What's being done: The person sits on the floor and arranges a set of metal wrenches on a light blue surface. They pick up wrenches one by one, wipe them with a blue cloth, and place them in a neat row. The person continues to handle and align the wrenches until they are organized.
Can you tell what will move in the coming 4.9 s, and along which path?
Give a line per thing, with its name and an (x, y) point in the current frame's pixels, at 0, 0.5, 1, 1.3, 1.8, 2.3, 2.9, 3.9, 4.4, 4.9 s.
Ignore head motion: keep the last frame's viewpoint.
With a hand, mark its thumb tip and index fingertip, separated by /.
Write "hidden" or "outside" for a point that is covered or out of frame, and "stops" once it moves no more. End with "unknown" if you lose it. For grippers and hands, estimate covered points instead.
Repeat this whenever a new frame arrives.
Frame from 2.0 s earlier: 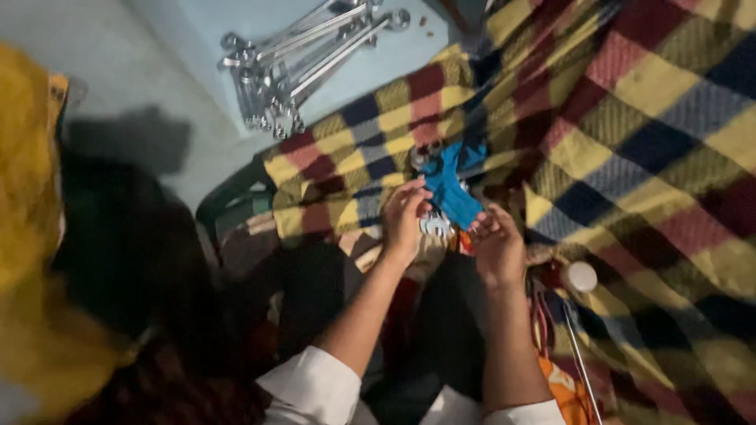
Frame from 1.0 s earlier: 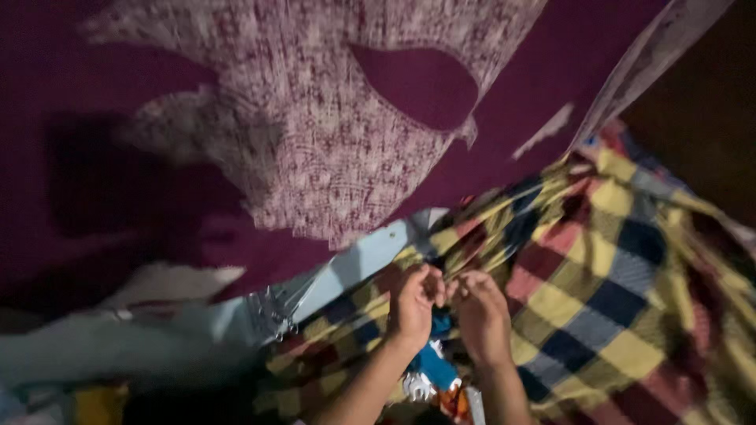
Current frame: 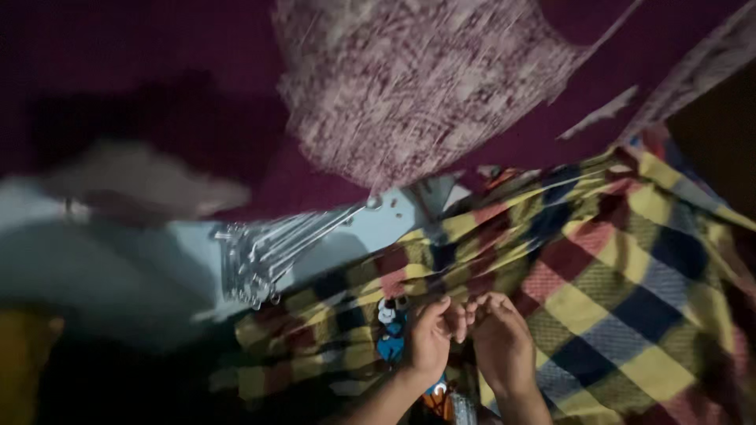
largest chrome ring wrench: (319, 234) (319, 234) (319, 234) (319, 234) (319, 234) (319, 234) (315, 210) (322, 164) (328, 173) (323, 172)
left hand: (442, 289)/(461, 306) (437, 347)/(442, 371) (418, 352)/(421, 375) (409, 282)/(409, 293) (338, 167)/(338, 172) (299, 227)/(294, 231) (307, 228)/(304, 222) (309, 176)/(309, 172) (322, 181)/(319, 181) (315, 179)/(317, 174)
right hand: (500, 296)/(483, 295) (470, 368)/(458, 368) (437, 388)/(427, 381) (423, 312)/(415, 307) (410, 219)/(404, 217) (374, 259)/(370, 257) (347, 236)/(345, 233) (343, 239)/(346, 224) (330, 238)/(329, 213) (327, 239)/(326, 216)

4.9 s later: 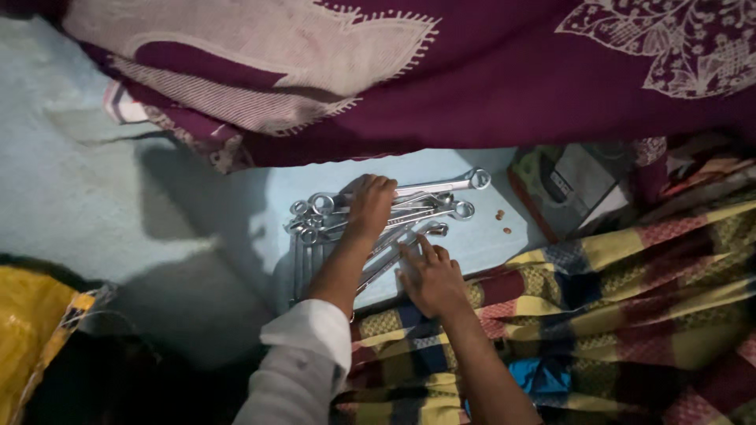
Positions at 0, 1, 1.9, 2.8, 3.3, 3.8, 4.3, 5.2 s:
bunch of small ring wrenches: (304, 262) (304, 262) (317, 290) (312, 296) (306, 306) (301, 312) (303, 309) (286, 278)
left hand: (393, 195)/(395, 189) (335, 271)/(299, 240) (326, 211)/(321, 192) (319, 215)/(309, 192) (294, 249)/(296, 235) (310, 291)/(299, 296) (313, 284)/(293, 281) (295, 277)/(295, 279)
right hand: (401, 276)/(402, 245) (393, 281)/(400, 249) (390, 277)/(398, 249) (390, 278)/(397, 249) (388, 281)/(392, 252) (385, 286)/(393, 257) (383, 285)/(392, 257) (360, 291)/(348, 247)

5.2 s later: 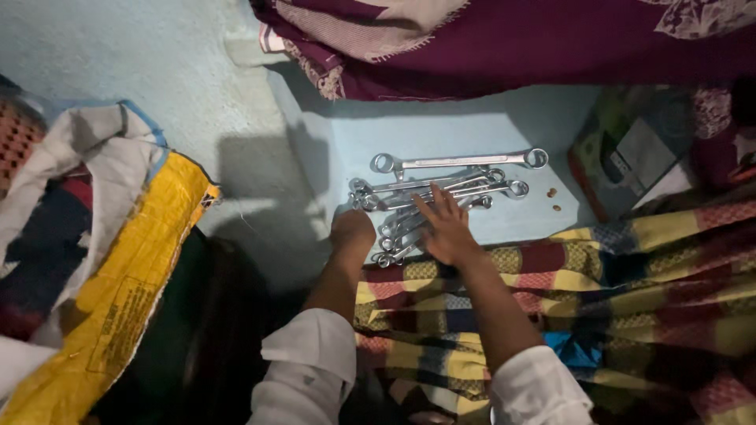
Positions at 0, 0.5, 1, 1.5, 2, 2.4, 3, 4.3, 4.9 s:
bunch of small ring wrenches: (356, 224) (354, 229) (356, 245) (353, 244) (354, 233) (410, 219) (536, 289) (534, 284) (526, 285)
left hand: (363, 224)/(362, 227) (360, 222)/(361, 227) (360, 245)/(362, 246) (358, 247)/(358, 251) (361, 230)/(353, 236) (421, 227)/(423, 223) (497, 232)/(491, 217) (467, 193)/(447, 167) (481, 223)/(459, 189)
right hand: (423, 240)/(417, 200) (421, 229)/(419, 196) (412, 223)/(422, 195) (412, 223)/(428, 194) (412, 223)/(427, 193) (455, 216)/(445, 199) (555, 257)/(537, 254) (531, 260)/(516, 261) (525, 262)/(511, 263)

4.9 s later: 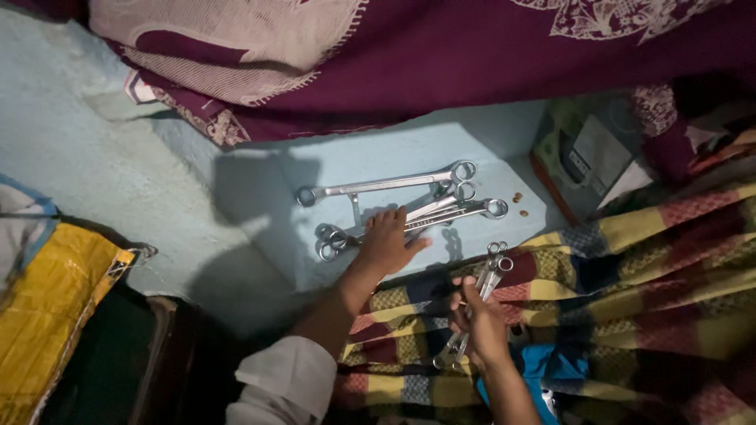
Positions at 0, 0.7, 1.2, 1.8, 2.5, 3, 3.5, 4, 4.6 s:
bunch of small ring wrenches: (475, 305) (453, 249) (435, 250) (435, 247) (439, 255) (469, 253) (472, 251) (483, 251) (483, 249)
long chrome ring wrench: (416, 224) (416, 224) (416, 224) (416, 224) (416, 224) (416, 224) (417, 236) (377, 185) (393, 182)
medium-long chrome ring wrench: (399, 218) (398, 219) (398, 219) (398, 219) (398, 230) (399, 235) stops
left hand: (426, 241)/(401, 208) (367, 211)/(360, 202) (403, 202)/(408, 197) (387, 184)/(386, 184) (412, 211)/(409, 213) (423, 226)/(422, 223) (424, 242)/(432, 231) (387, 188)/(400, 170) (408, 182)/(416, 173)
right hand: (470, 280)/(458, 282) (442, 226)/(433, 235) (417, 228)/(431, 215) (418, 227)/(440, 212) (424, 231)/(436, 221) (454, 234)/(460, 225) (461, 236)/(467, 227) (476, 227)/(486, 221) (474, 226)/(484, 220)

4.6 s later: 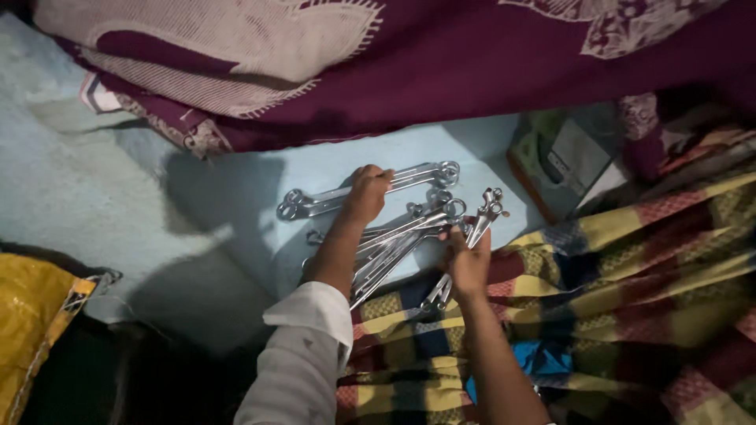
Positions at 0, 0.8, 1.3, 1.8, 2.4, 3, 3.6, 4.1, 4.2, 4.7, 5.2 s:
bunch of small ring wrenches: (463, 250) (462, 248) (509, 322) (514, 318) (513, 320) (508, 321) (511, 319) (518, 314) stops
medium-long chrome ring wrench: (387, 234) (387, 234) (377, 234) (373, 218) (370, 173) (371, 179) stops
medium chrome ring wrench: (384, 231) (384, 231) (384, 231) (384, 231) (384, 231) (384, 231) (384, 231) (376, 227) (376, 228) (362, 169) (370, 168)
left hand: (385, 185)/(393, 175) (383, 202)/(380, 182) (381, 234)/(378, 232) (378, 223)/(381, 217) (378, 173)/(381, 171) (379, 180)/(383, 175) (387, 201)/(385, 188) (371, 236)/(378, 226) (367, 237)/(378, 227) (358, 174)/(368, 167) (362, 170)/(371, 165)
right hand: (453, 228)/(463, 221) (455, 227)/(465, 218) (498, 296)/(505, 282) (504, 294)/(510, 280) (501, 296)/(505, 284) (497, 295)/(502, 281) (500, 294)/(506, 282) (506, 293)/(514, 277) stops

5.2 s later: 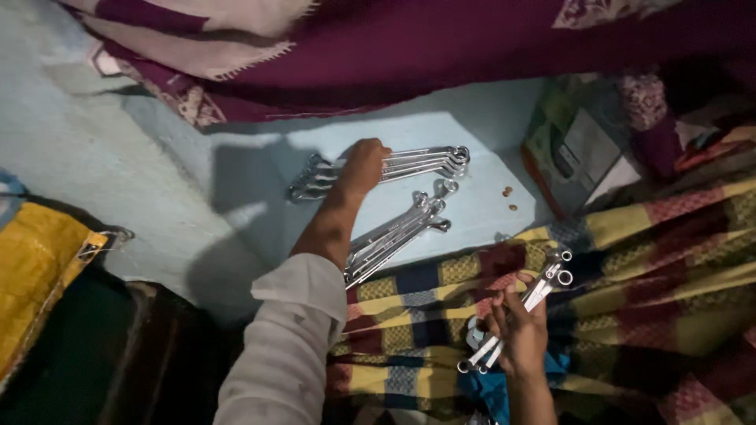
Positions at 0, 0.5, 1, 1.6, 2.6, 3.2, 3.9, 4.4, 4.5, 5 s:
shorter chrome ring wrench: (391, 250) (391, 250) (391, 250) (391, 238) (401, 149) (405, 140) (398, 149) (400, 148) (404, 143) (367, 198)
left hand: (380, 157)/(389, 154) (376, 167)/(389, 151) (396, 224)/(395, 224) (395, 243)/(391, 244) (418, 157)/(415, 152) (416, 146)/(434, 132) (406, 155)/(424, 141) (409, 153)/(425, 139) (410, 149)/(426, 133) (382, 198)/(381, 200)

